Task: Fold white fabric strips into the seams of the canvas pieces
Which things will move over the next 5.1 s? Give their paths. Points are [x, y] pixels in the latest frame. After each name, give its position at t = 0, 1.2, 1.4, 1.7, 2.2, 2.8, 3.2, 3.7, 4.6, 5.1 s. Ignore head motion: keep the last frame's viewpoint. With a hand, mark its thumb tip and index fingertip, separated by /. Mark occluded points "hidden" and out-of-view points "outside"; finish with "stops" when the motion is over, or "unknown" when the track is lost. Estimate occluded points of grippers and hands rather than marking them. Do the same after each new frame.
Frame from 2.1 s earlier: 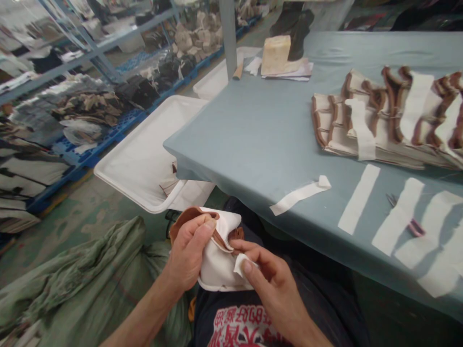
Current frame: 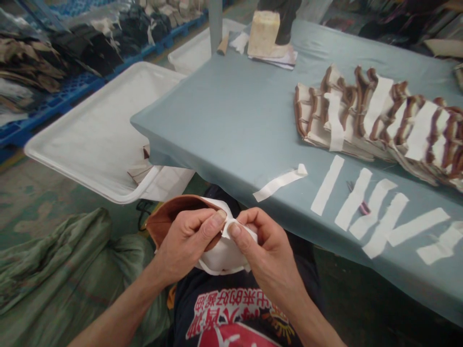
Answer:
white fabric strip: [241, 231] [235, 231] [234, 232] [235, 233] [231, 236] [230, 234] [231, 233] [229, 233] [234, 232] [232, 227]
left hand: [225, 213]/[205, 245] [218, 216]/[206, 240] [220, 216]/[207, 241] [217, 219]/[206, 242] [215, 245]/[213, 246] [214, 237]/[215, 246] [219, 233]/[218, 242] [217, 235]/[217, 239] [217, 235]/[222, 242] [221, 233]/[229, 244]
right hand: [229, 222]/[237, 233] [219, 223]/[232, 233] [219, 225]/[231, 234] [222, 227]/[230, 234] [218, 231]/[228, 236] [218, 229]/[227, 234] [221, 225]/[225, 231] [219, 224]/[221, 228] [222, 229]/[229, 235] [231, 224]/[235, 236]

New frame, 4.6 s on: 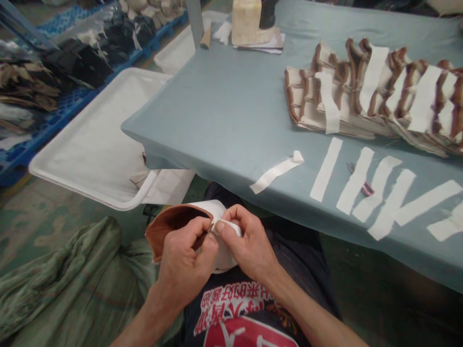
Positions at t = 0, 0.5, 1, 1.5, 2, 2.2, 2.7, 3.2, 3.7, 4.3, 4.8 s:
cream canvas pouch with brown lining: [195, 234] [193, 228] [207, 248] [162, 328] [188, 294] [189, 278] [183, 265] [189, 276] [186, 281] [197, 283] [158, 303]
white fabric strip: [229, 227] [226, 222] [236, 256] [195, 331] [189, 314] [182, 300] [168, 291] [178, 297] [175, 339] [188, 293] [161, 337]
left hand: [210, 232]/[217, 239] [215, 229]/[224, 240] [209, 234]/[208, 248] [155, 287]/[168, 300] [163, 267]/[176, 274] [156, 251]/[171, 256] [157, 237]/[179, 245] [167, 249]/[186, 238] [192, 278]/[157, 290] [184, 256]/[171, 278] [152, 269]/[143, 276]
right hand: [215, 225]/[224, 231] [225, 220]/[230, 231] [221, 225]/[229, 242] [185, 295]/[197, 233] [178, 272]/[207, 261] [186, 247]/[208, 251] [166, 243]/[188, 243] [170, 252]/[201, 255] [188, 271]/[195, 283] [201, 252]/[196, 262] [150, 277]/[205, 267]

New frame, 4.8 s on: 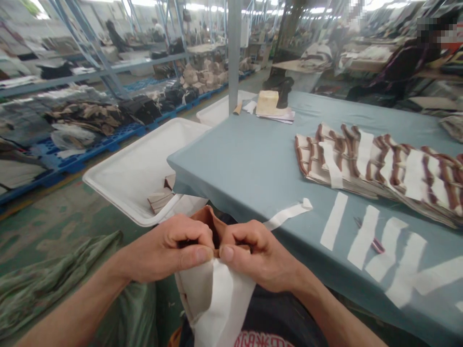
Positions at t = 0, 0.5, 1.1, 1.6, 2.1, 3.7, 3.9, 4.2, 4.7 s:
cream canvas pouch with brown lining: [213, 281] [217, 273] [211, 280] [230, 281] [229, 278] [234, 268] [233, 269] [235, 269] [238, 275]
white fabric strip: [216, 304] [217, 284] [236, 290] [250, 283] [249, 280] [264, 293] [263, 297] [264, 304] [270, 309]
left hand: [217, 253]/[196, 266] [220, 229]/[200, 238] [209, 208]/[192, 230] [220, 249]/[211, 250] [218, 244]/[214, 250] [213, 242]/[222, 248] [215, 244]/[221, 252] [222, 246]/[222, 252] [223, 251]/[220, 267]
right hand: [213, 260]/[242, 266] [236, 236]/[238, 254] [231, 219]/[243, 236] [245, 219]/[243, 230] [238, 218]/[237, 228] [232, 242]/[233, 244] [230, 241]/[233, 244] [234, 247]/[235, 253] [234, 257]/[236, 264]

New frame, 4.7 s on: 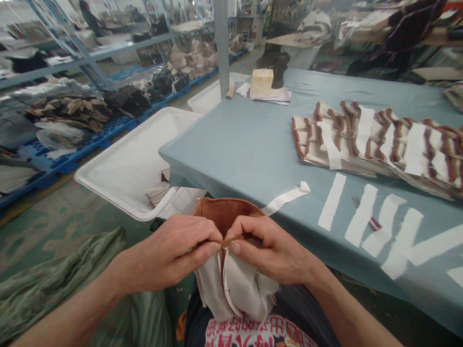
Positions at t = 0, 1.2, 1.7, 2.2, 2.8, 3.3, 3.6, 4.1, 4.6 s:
cream canvas pouch with brown lining: [233, 263] [212, 274] [211, 273] [218, 274] [220, 269] [197, 251] [186, 238] [186, 229] [213, 239]
white fabric strip: [265, 294] hidden [240, 253] [249, 274] [251, 273] [222, 253] [207, 237] [208, 226] hidden
left hand: [215, 241]/[214, 257] [197, 242]/[198, 249] [200, 240]/[200, 253] [211, 240]/[211, 252] [214, 237]/[213, 247] [196, 225]/[202, 234] [193, 216]/[199, 225] [190, 209]/[190, 219] [207, 212]/[213, 225]
right hand: [227, 245]/[231, 252] [218, 212]/[220, 222] [218, 225]/[221, 227] [214, 240]/[229, 244] [223, 231]/[231, 239] [211, 219]/[215, 224] [198, 212]/[204, 216] [200, 207]/[202, 210] [218, 209]/[222, 214]

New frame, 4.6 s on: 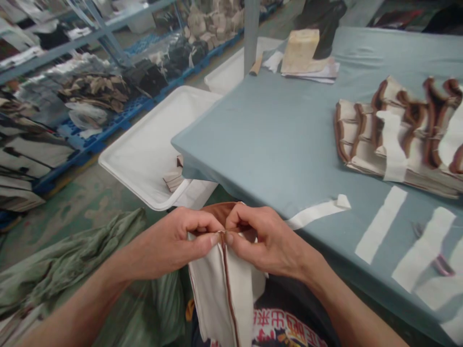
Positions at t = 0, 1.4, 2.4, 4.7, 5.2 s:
cream canvas pouch with brown lining: [224, 277] outside [193, 346] hidden hidden
right hand: [233, 235]/[237, 242] outside [202, 305]/[210, 315] [347, 217]/[346, 213] [351, 204]/[346, 195]

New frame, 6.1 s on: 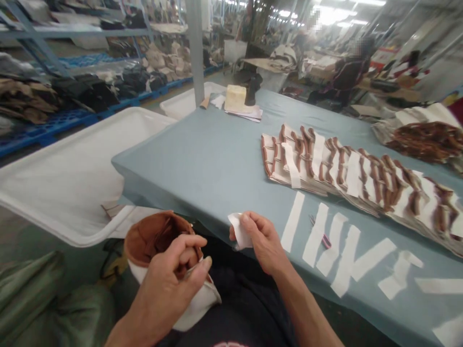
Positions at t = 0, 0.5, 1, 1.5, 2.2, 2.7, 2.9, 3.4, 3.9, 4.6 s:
cream canvas pouch with brown lining: [168, 265] [157, 271] [156, 275] [159, 279] [161, 279] [155, 286] [151, 282] [147, 279] stops
white fabric strip: [239, 231] [209, 267] [199, 297] [192, 276] [199, 274] [184, 291] [172, 302] [171, 287] [171, 282] [176, 282]
left hand: [208, 256]/[204, 251] [186, 270]/[188, 266] [174, 288]/[196, 287] [184, 279]/[181, 291] [179, 268]/[184, 261] [170, 283]/[170, 301] [163, 286]/[174, 295] [160, 287]/[177, 282] [158, 285]/[176, 279] [161, 283]/[166, 287]
right hand: [240, 212]/[236, 233] [202, 240]/[213, 273] [182, 274]/[206, 304] [184, 278]/[188, 271] [195, 265]/[202, 276] [181, 278]/[188, 292] [173, 287]/[181, 302] [171, 278]/[177, 291] [170, 274]/[177, 286] [169, 276]/[178, 283]

